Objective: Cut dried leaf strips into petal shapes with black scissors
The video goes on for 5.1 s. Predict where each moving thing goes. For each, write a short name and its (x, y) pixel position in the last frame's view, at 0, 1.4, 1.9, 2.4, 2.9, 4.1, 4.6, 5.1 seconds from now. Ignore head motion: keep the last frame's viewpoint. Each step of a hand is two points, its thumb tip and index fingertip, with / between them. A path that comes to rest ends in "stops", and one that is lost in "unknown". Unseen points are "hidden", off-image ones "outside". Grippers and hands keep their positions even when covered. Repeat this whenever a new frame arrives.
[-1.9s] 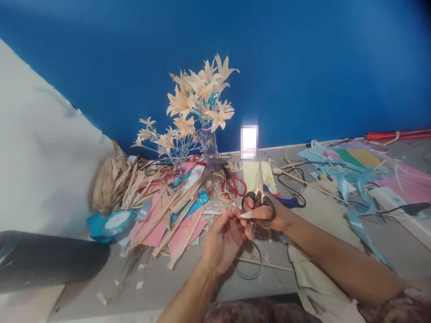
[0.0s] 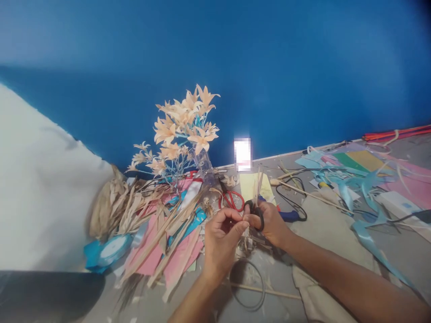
black-handled scissors: (257, 205) (242, 226) (237, 224) hidden hidden (247, 261) stops
pale dried leaf strip: hidden hidden hidden (236, 237) (234, 220) (234, 226) (233, 242) (230, 254)
left hand: (247, 222)/(240, 222) (204, 280)/(204, 291) (183, 257)/(184, 264) (238, 237)/(233, 237) (235, 238)/(231, 237) (229, 231)/(227, 237) (225, 231)/(223, 219) (235, 238)/(234, 246)
right hand: (241, 218)/(248, 216) (240, 241)/(238, 243) (233, 247)/(238, 239) (236, 238)/(239, 240) (238, 236)/(241, 233) (230, 237)/(232, 232) (233, 228)/(236, 234) (238, 230)/(235, 231)

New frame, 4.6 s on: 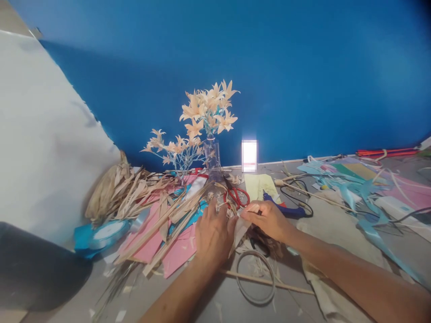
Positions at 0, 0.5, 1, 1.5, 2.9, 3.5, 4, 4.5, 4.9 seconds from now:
pale dried leaf strip: (240, 229) (237, 241) (234, 243) (234, 251) (233, 252) (233, 253) (234, 262) (241, 258) (236, 264)
left hand: (232, 217)/(231, 206) (243, 224)/(241, 233) (244, 221)/(238, 230) (246, 224)/(241, 232) (247, 225)/(239, 240) (248, 224)/(244, 237) (244, 226)/(236, 238) (243, 227)/(240, 240) (244, 220)/(244, 227)
right hand: (241, 213)/(244, 221) (246, 218)/(242, 219) (260, 192)/(254, 195) (247, 220)/(246, 219) (248, 218)/(253, 226) (247, 216)/(249, 221) (248, 218)/(254, 228) (248, 213)/(257, 225) (244, 215)/(256, 225)

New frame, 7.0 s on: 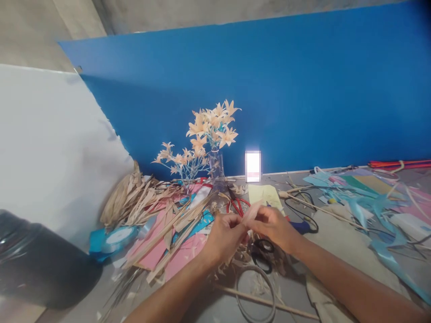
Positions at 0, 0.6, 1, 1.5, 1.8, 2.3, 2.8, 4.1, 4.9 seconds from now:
pale dried leaf strip: (250, 216) (245, 244) (245, 238) (245, 251) (247, 244) (246, 256) (247, 250) (247, 231) (244, 230)
left hand: (248, 226)/(247, 240) (253, 231)/(246, 246) (252, 230)/(247, 248) (257, 231)/(248, 248) (257, 234)/(249, 248) (250, 234)/(243, 249) (245, 222)/(264, 244) (246, 234)/(237, 238) (246, 230)/(237, 234)
right hand: (247, 222)/(246, 222) (250, 215)/(249, 224) (264, 199)/(252, 195) (248, 219)/(249, 229) (258, 206)/(260, 216) (246, 223)/(247, 229) (250, 223)/(244, 227) (272, 213)/(253, 218) (253, 223)/(252, 218)

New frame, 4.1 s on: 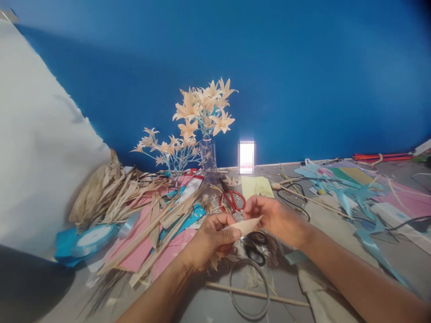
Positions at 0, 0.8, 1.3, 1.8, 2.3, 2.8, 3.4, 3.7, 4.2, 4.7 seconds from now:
black-handled scissors: (251, 243) (251, 243) (248, 243) (244, 212) (244, 219) (242, 223) (250, 202) (253, 207) (259, 203) (242, 228)
pale dried leaf strip: (242, 228) (239, 226) (221, 212) (213, 206) (217, 207) (215, 216) (214, 202) (234, 227) (235, 216) (216, 205)
left hand: (242, 231)/(231, 235) (241, 226)/(231, 230) (227, 209)/(221, 213) (215, 205)/(211, 209) (219, 209)/(214, 212) (210, 198)/(217, 207) (214, 203)/(212, 206) (237, 228)/(231, 233) (242, 221)/(240, 221) (219, 207)/(215, 212)
right hand: (273, 209)/(249, 213) (249, 219)/(247, 213) (256, 252)/(260, 243) (255, 226)/(251, 223) (248, 238)/(255, 230) (245, 238)/(255, 233) (252, 215)/(246, 217) (247, 235)/(242, 218) (243, 218)/(248, 212) (244, 241)/(245, 245)

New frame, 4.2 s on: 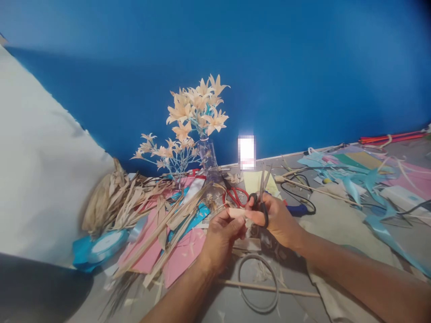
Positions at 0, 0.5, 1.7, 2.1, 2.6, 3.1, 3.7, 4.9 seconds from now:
black-handled scissors: (260, 200) (246, 226) (250, 205) (253, 206) (259, 204) (261, 210) (261, 218) (256, 227)
pale dried leaf strip: (238, 214) (218, 205) (230, 213) (239, 220) (243, 225) (241, 213) (242, 214) (243, 226)
left hand: (244, 219)/(243, 218) (221, 207)/(217, 211) (236, 218)/(234, 223) (237, 213)/(238, 223) (243, 219)/(240, 229) (238, 217)/(238, 212) (235, 212)/(232, 220) (236, 226)/(240, 233)
right hand: (245, 216)/(250, 209) (247, 239)/(250, 242) (241, 230)/(243, 218) (247, 229)/(247, 220) (245, 227)/(249, 220) (251, 215)/(253, 212) (253, 214)/(250, 211) (248, 226)/(251, 226)

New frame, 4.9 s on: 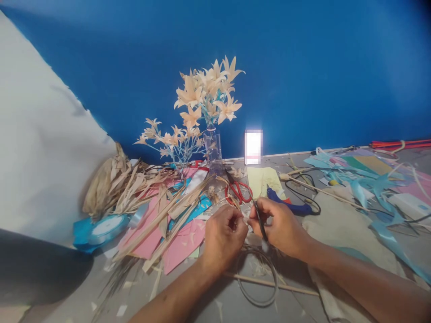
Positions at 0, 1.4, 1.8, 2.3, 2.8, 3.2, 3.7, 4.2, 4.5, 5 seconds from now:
black-handled scissors: (260, 223) (250, 220) (248, 222) (248, 222) (249, 223) (249, 224) (260, 199) (260, 205) (259, 200) (265, 198)
pale dried leaf strip: (246, 221) (225, 200) (221, 200) (220, 199) (220, 200) (220, 201) (238, 212) (241, 210) (240, 210) (251, 219)
left hand: (239, 220)/(243, 227) (221, 199)/(225, 205) (220, 202)/(222, 206) (221, 200)/(220, 206) (221, 203)/(219, 206) (219, 201)/(218, 206) (233, 206)/(230, 212) (247, 212)/(243, 218) (241, 210)/(242, 218) (255, 221)/(251, 226)
right hand: (252, 220)/(255, 221) (243, 236)/(253, 234) (244, 240)/(254, 240) (240, 237)/(256, 242) (241, 237)/(257, 242) (243, 236)/(262, 242) (245, 219)/(248, 211) (243, 218)/(250, 213) (244, 215)/(250, 210) (250, 212)/(254, 206)

